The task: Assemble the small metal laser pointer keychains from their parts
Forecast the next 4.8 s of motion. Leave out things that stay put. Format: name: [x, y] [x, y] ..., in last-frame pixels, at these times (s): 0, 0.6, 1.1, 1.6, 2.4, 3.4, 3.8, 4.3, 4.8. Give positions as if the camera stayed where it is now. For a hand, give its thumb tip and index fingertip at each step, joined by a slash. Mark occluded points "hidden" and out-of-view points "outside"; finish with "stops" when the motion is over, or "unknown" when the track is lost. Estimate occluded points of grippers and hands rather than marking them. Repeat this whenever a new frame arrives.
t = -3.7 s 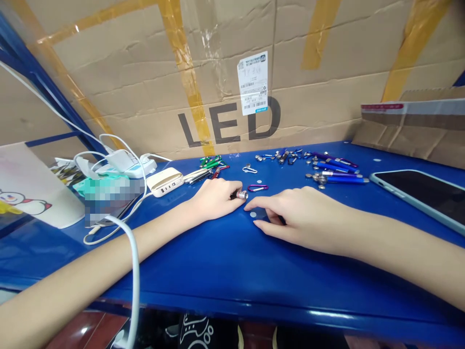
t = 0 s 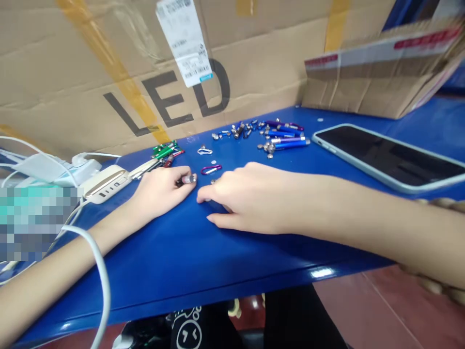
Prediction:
silver end cap with ring: [209, 184] [209, 184] [209, 184] [206, 186] [203, 190] [197, 196] [198, 206] stops
small white disc: [202, 201] [202, 201] [202, 201] [202, 201] [202, 201] [203, 201] [205, 212] stops
right hand: [213, 216]/[209, 205] [201, 200]/[194, 197] [211, 178]/[207, 179] [211, 182]/[210, 186] [211, 184]/[211, 190] [205, 198]/[200, 195] [208, 207]/[210, 203] [209, 208]/[212, 210] [212, 211]/[213, 212]

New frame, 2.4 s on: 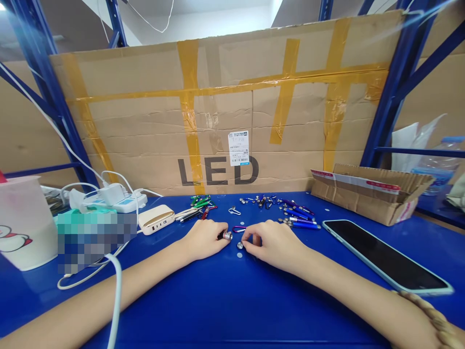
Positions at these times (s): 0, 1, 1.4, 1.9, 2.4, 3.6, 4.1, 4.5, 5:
silver end cap with ring: [240, 245] [236, 249] [235, 259] stops
small white disc: [240, 255] [239, 255] [239, 266] stops
right hand: [248, 242]/[245, 247] [245, 253]/[237, 249] [245, 262]/[243, 259] [247, 263]/[246, 265] [249, 266]/[246, 268] unknown

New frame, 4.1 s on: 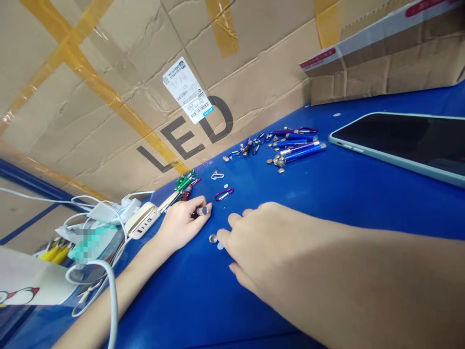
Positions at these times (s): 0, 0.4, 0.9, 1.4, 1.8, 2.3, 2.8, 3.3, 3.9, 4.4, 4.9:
silver end cap with ring: [213, 238] [213, 238] [213, 238] [213, 238] [213, 238] [213, 238] [211, 241] [209, 225] stops
small white disc: [220, 245] [220, 245] [220, 245] [220, 245] [220, 245] [220, 245] [218, 261] stops
left hand: [211, 206]/[199, 218] [210, 206]/[198, 217] [208, 210]/[204, 218] [207, 209]/[205, 218] [207, 209]/[201, 218] [212, 205]/[199, 217] [211, 203]/[198, 217] [205, 213]/[205, 218] stops

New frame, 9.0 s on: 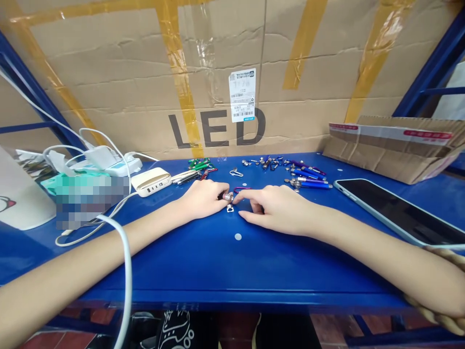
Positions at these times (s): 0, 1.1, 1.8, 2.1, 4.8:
right hand: [244, 212]/[236, 205] [246, 214]/[238, 207] [255, 212]/[257, 221] [248, 225]/[249, 220] [250, 219]/[246, 212]

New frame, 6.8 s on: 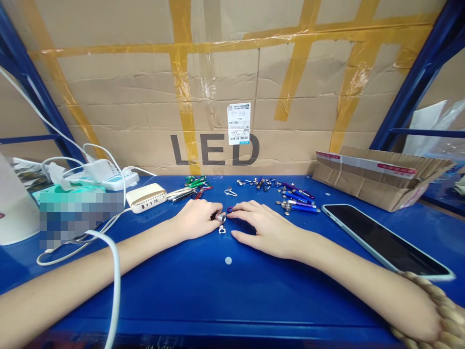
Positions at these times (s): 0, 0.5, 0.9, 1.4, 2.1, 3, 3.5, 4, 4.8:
left hand: [219, 215]/[214, 222] [220, 216]/[214, 222] [222, 215]/[213, 221] [222, 215]/[213, 221] [222, 216]/[213, 221] [223, 213]/[211, 218] [229, 213]/[213, 217] [224, 213]/[213, 219] [222, 214]/[214, 222]
right hand: [234, 232]/[225, 217] [234, 232]/[227, 217] [236, 233]/[229, 220] [237, 233]/[229, 220] [240, 234]/[230, 220] [244, 238]/[236, 225] [256, 251]/[239, 230] [244, 234]/[238, 222] [242, 229]/[236, 222]

